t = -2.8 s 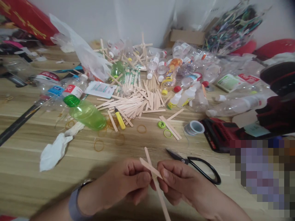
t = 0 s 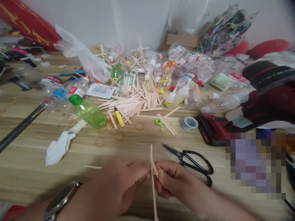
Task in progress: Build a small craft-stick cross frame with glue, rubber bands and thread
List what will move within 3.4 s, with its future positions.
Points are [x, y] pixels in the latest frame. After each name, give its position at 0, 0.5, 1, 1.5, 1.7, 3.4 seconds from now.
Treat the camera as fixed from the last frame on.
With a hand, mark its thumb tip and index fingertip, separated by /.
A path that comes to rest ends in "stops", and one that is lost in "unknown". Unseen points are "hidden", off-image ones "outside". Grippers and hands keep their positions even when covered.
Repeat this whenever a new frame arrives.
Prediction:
wooden craft stick on a thin skewer: [153, 179] [153, 176] [155, 169] [154, 174] [153, 168] [146, 149]
wooden craft stick with small holes: [155, 169] [155, 160] [155, 156] [155, 163] [153, 155] hidden
left hand: [140, 176]/[152, 187] [136, 170]/[144, 177] [141, 165]/[145, 174] [151, 166]/[155, 189] [139, 164]/[146, 170] unknown
right hand: [154, 170]/[158, 191] [154, 165]/[155, 187] [152, 162]/[155, 183] [156, 165]/[160, 186] [154, 160]/[156, 182] [145, 168]/[158, 182]

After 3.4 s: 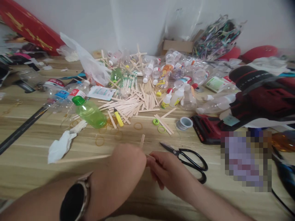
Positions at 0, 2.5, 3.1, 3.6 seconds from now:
wooden craft stick on a thin skewer: [143, 145] [141, 159] [140, 160] [141, 138]
wooden craft stick with small holes: hidden [150, 150] [151, 148] [142, 134]
right hand: [142, 161]/[154, 174] [141, 133]/[138, 127] [141, 135]/[137, 128] [149, 145]/[145, 145]

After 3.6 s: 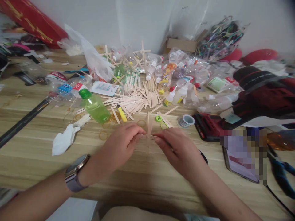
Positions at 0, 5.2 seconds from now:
wooden craft stick on a thin skewer: [148, 131] [145, 152]
wooden craft stick with small holes: [150, 128] [151, 149]
right hand: [157, 137]/[152, 138] [141, 147]/[140, 144]

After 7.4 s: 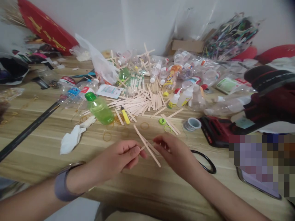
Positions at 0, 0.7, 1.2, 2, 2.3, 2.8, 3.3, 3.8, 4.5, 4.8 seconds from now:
wooden craft stick on a thin skewer: [147, 145] [139, 162] [143, 174] [144, 182] [146, 183] [150, 186] [152, 183] [152, 180] [152, 180] [150, 172]
wooden craft stick with small holes: [152, 147] [145, 137] [138, 166] [137, 183] [138, 180] [144, 187] [148, 177] [150, 170] [150, 168] [149, 160]
left hand: [144, 148]/[144, 159] [134, 161]/[135, 176] [135, 167]/[133, 189] [134, 179]/[133, 195] [138, 180]/[137, 194] [141, 184]/[147, 198] [141, 177]/[142, 193] [142, 172]/[145, 189] [136, 174]/[153, 185] [142, 165]/[149, 176]
right hand: [155, 144]/[153, 143] [151, 144]/[150, 149] [143, 164]/[148, 176] [143, 172]/[150, 188] [145, 171]/[154, 191] [149, 179]/[158, 197] [153, 176]/[164, 191] [153, 171]/[160, 189] [152, 170]/[157, 190] [150, 161]/[154, 183]

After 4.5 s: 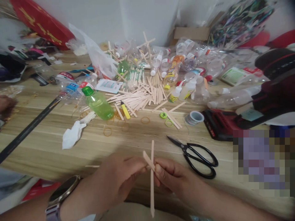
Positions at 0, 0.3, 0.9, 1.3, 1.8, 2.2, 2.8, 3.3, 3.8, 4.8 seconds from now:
wooden craft stick on a thin skewer: [152, 174] [150, 166] [154, 152] [159, 152] [160, 155] [159, 159] [164, 166] [164, 170] [164, 170] [166, 183]
wooden craft stick with small holes: [150, 163] [149, 154] [152, 141] [158, 145] [154, 154] [155, 153] [159, 155] [160, 165] [162, 162] [167, 171]
left hand: [135, 168]/[153, 179] [141, 159]/[149, 170] [149, 145]/[158, 149] [153, 145]/[164, 152] [154, 153]/[163, 161] [156, 154]/[158, 168] [156, 157]/[155, 173] [156, 161]/[156, 179] [162, 161]/[162, 179] [173, 174]/[161, 194]
right hand: [152, 165]/[157, 184] [149, 156]/[154, 177] [159, 149]/[156, 134] [164, 177]/[163, 127] [159, 192]/[154, 131] [147, 181]/[148, 135] [152, 199]/[157, 135] [152, 203]/[154, 139] unknown

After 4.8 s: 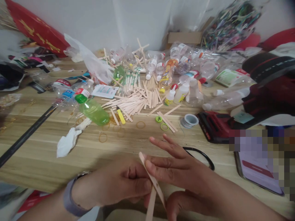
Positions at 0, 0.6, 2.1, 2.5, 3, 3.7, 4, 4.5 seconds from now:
wooden craft stick on a thin skewer: [153, 193] [154, 188] [151, 151] [149, 149] [151, 160] [152, 154] [152, 153] [149, 156]
wooden craft stick with small holes: [154, 180] [153, 173] [149, 144] [147, 149] [147, 160] [149, 153] [149, 154] [146, 156]
left hand: [159, 184]/[149, 205] [151, 179]/[140, 199] [146, 146]/[147, 158] [135, 148]/[145, 153] [144, 157]/[153, 168] [146, 151]/[149, 160] [143, 150]/[147, 158] [147, 155]/[146, 167]
right hand: [161, 213]/[147, 157] [160, 217]/[148, 155] [155, 158]/[150, 132] [160, 145]/[155, 135] [154, 158]/[144, 154] [157, 150]/[145, 143] [158, 148]/[148, 141] [156, 151]/[149, 145]

